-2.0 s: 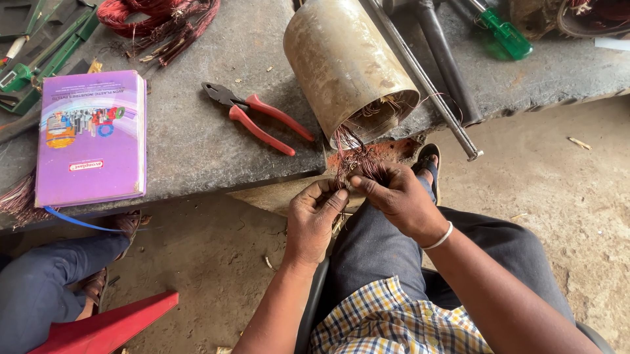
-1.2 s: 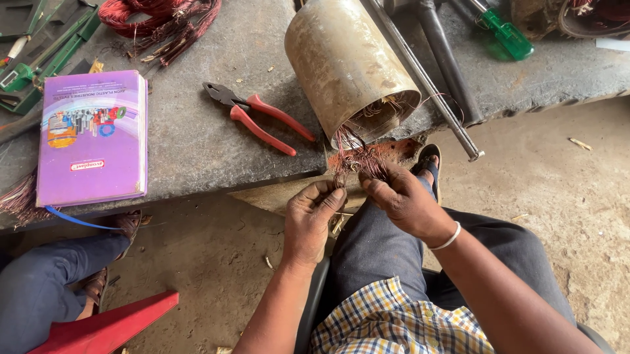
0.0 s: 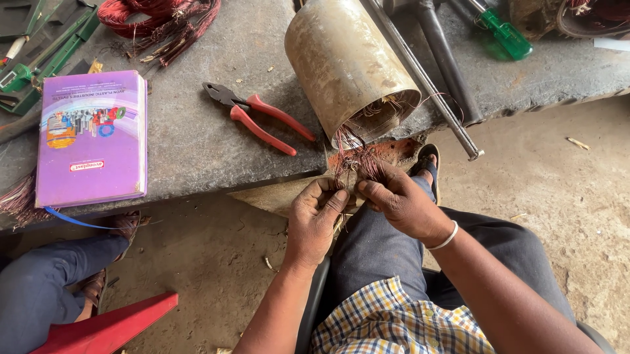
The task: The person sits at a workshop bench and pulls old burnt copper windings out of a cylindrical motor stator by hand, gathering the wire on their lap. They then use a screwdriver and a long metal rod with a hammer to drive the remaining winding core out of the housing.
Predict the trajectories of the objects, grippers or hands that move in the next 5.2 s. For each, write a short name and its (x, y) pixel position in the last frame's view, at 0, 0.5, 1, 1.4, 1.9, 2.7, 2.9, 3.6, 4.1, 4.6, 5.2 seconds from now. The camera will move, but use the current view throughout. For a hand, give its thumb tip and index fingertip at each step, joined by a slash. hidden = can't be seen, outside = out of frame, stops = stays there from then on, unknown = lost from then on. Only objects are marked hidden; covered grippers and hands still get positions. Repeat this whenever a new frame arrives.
left hand: (344, 192)/(348, 187) (344, 192)/(348, 187) (370, 179)/(376, 177) (373, 185)/(375, 182) (370, 185)/(369, 181) (361, 188)/(363, 184) (360, 189)/(362, 185) (357, 189)/(358, 185) stops
right hand: (361, 183)/(357, 186) (357, 185)/(352, 185) (357, 208)/(363, 212) (382, 218)/(381, 208) (376, 174)/(376, 184) (388, 162)/(383, 180) (396, 159)/(381, 181) (371, 177)/(372, 186) (368, 175)/(368, 185) (366, 177)/(364, 184) (366, 178)/(368, 189)

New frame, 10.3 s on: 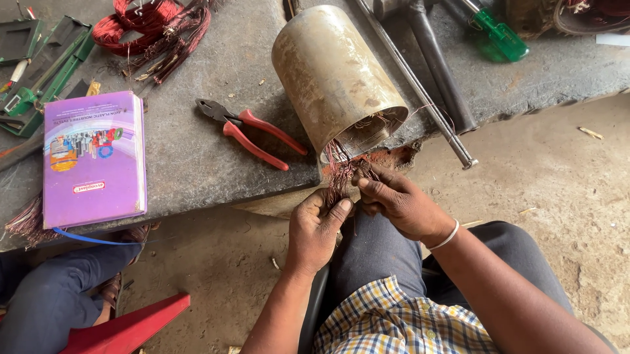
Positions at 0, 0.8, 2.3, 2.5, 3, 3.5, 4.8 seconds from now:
right hand: (362, 179)/(361, 190) (370, 178)/(357, 180) (364, 186)/(356, 180) (352, 194)/(348, 194) (353, 191)/(351, 192) (353, 188)/(350, 189) (359, 186)/(349, 184)

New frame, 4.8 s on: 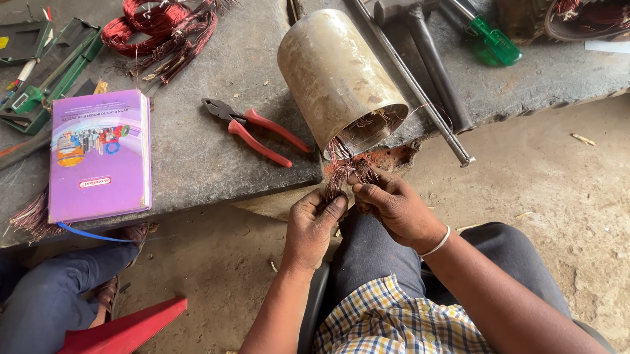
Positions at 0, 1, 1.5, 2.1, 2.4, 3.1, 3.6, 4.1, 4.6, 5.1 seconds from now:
right hand: (359, 185)/(349, 183) (351, 190)/(351, 195) (353, 188)/(353, 195) (347, 188)/(349, 192) (346, 190)/(344, 191) (357, 188)/(355, 189) (350, 184)/(356, 191) stops

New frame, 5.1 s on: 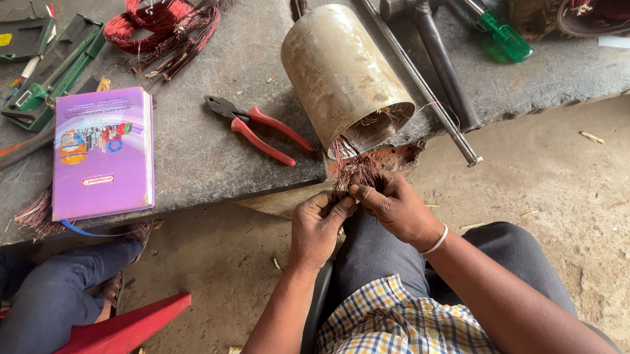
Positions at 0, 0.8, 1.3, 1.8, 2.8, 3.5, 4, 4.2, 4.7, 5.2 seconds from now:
left hand: (349, 201)/(353, 203) (342, 199)/(347, 198) (341, 199)/(344, 196) (348, 201)/(349, 201) (342, 201)/(339, 197) (329, 189)/(323, 179) (339, 193)/(343, 181) (347, 208)/(347, 205) (350, 211)/(352, 205) (347, 197)/(355, 202)
right hand: (355, 188)/(354, 194) (352, 188)/(358, 194) (354, 190)/(356, 191) (352, 188)/(354, 194) (366, 187)/(358, 184) (363, 187)/(366, 196) (367, 183)/(365, 192) (365, 185)/(363, 191) (363, 181)/(366, 187) (361, 180)/(368, 196)

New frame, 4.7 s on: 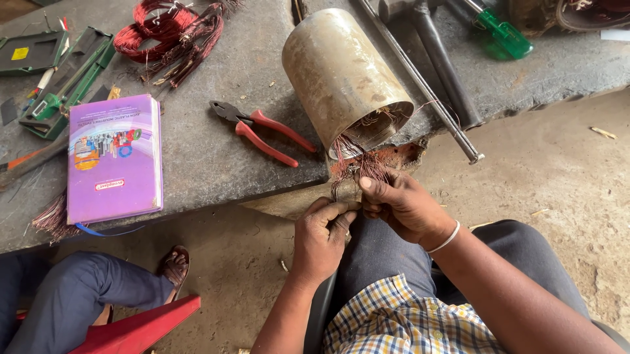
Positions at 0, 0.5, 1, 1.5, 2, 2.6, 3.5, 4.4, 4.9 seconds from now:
left hand: (354, 211)/(355, 206) (351, 198)/(358, 202) (337, 204)/(335, 197) (343, 188)/(344, 188) (337, 194)/(337, 187) (336, 193)/(341, 187) (336, 193)/(340, 191) (340, 195)/(341, 194) (343, 195)/(343, 193)
right hand: (365, 181)/(369, 187) (364, 180)/(371, 196) (368, 176)/(380, 193) (356, 177)/(361, 192) (358, 181)/(368, 193) (356, 182)/(363, 191) (353, 183)/(366, 198) (352, 184)/(347, 190) (353, 185)/(344, 189)

